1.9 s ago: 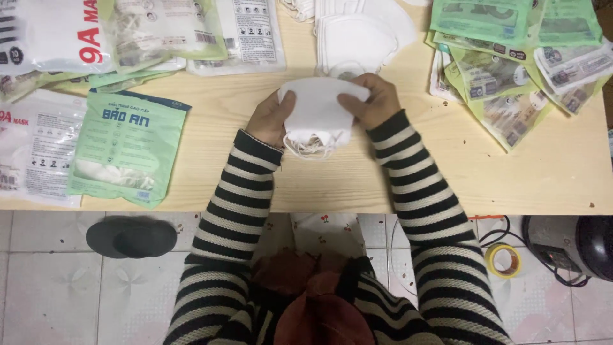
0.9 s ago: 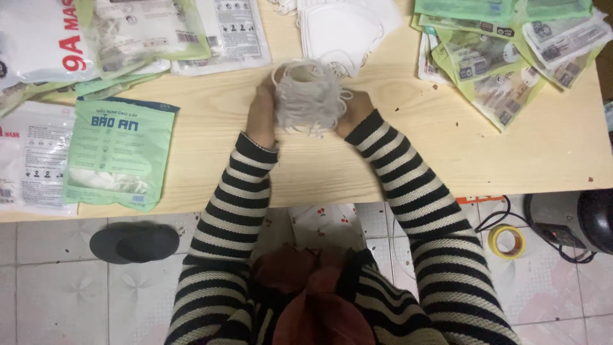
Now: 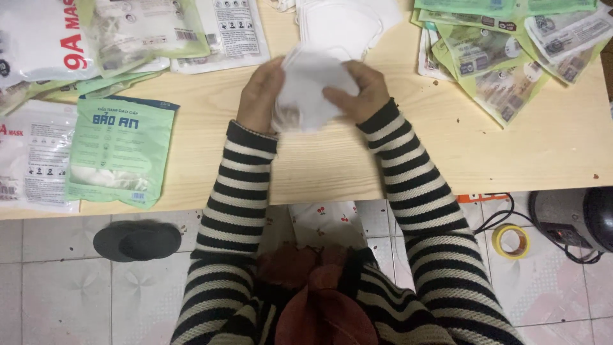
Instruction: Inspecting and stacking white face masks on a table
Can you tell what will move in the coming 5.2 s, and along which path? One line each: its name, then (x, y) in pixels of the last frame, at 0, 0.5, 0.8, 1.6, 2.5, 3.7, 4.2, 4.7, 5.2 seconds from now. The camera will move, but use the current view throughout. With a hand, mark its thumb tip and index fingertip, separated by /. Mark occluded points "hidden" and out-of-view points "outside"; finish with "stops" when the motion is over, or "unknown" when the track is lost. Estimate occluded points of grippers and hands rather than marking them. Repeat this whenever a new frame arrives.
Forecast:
stack of white face masks: (312, 89) (300, 99) (297, 105) (300, 103) stops
left hand: (285, 71)/(295, 65) (261, 55)/(296, 71) (252, 64)/(293, 81) (230, 135)/(262, 145) (222, 144)/(250, 157) (271, 55)/(292, 83) (274, 52)/(294, 80) (272, 54)/(304, 73) (272, 53)/(304, 74)
right hand: (325, 90)/(329, 80) (310, 114)/(315, 92) (319, 105)/(313, 101) (323, 104)/(310, 103) (322, 98)/(313, 102) (312, 104)/(304, 84) (311, 107)/(305, 85) (320, 99)/(307, 83) (312, 108)/(307, 83)

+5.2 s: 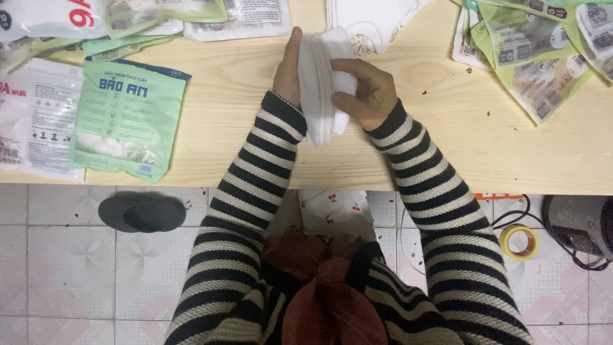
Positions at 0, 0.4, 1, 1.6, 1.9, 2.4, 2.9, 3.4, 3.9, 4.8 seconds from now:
left hand: (297, 28)/(329, 54) (297, 27)/(322, 58) (296, 28)/(323, 60) (296, 28)/(327, 56) (297, 27)/(327, 54) (298, 28)/(326, 56) (297, 29)/(321, 59) stops
right hand: (334, 93)/(331, 65) (345, 74)/(332, 50) (340, 83)/(336, 53) (337, 85)/(330, 66) (345, 75)/(342, 43) (337, 85)/(334, 59) (344, 76)/(331, 58) (343, 77)/(341, 46) (337, 83)/(335, 59) (346, 74)/(344, 42)

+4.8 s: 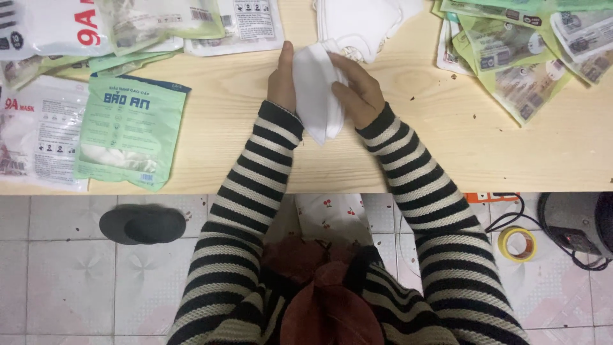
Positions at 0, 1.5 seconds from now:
stack of white face masks: (318, 90) (315, 58)
left hand: (287, 42)/(311, 69) (319, 82)/(315, 71)
right hand: (336, 83)/(333, 54) (463, 13)/outside

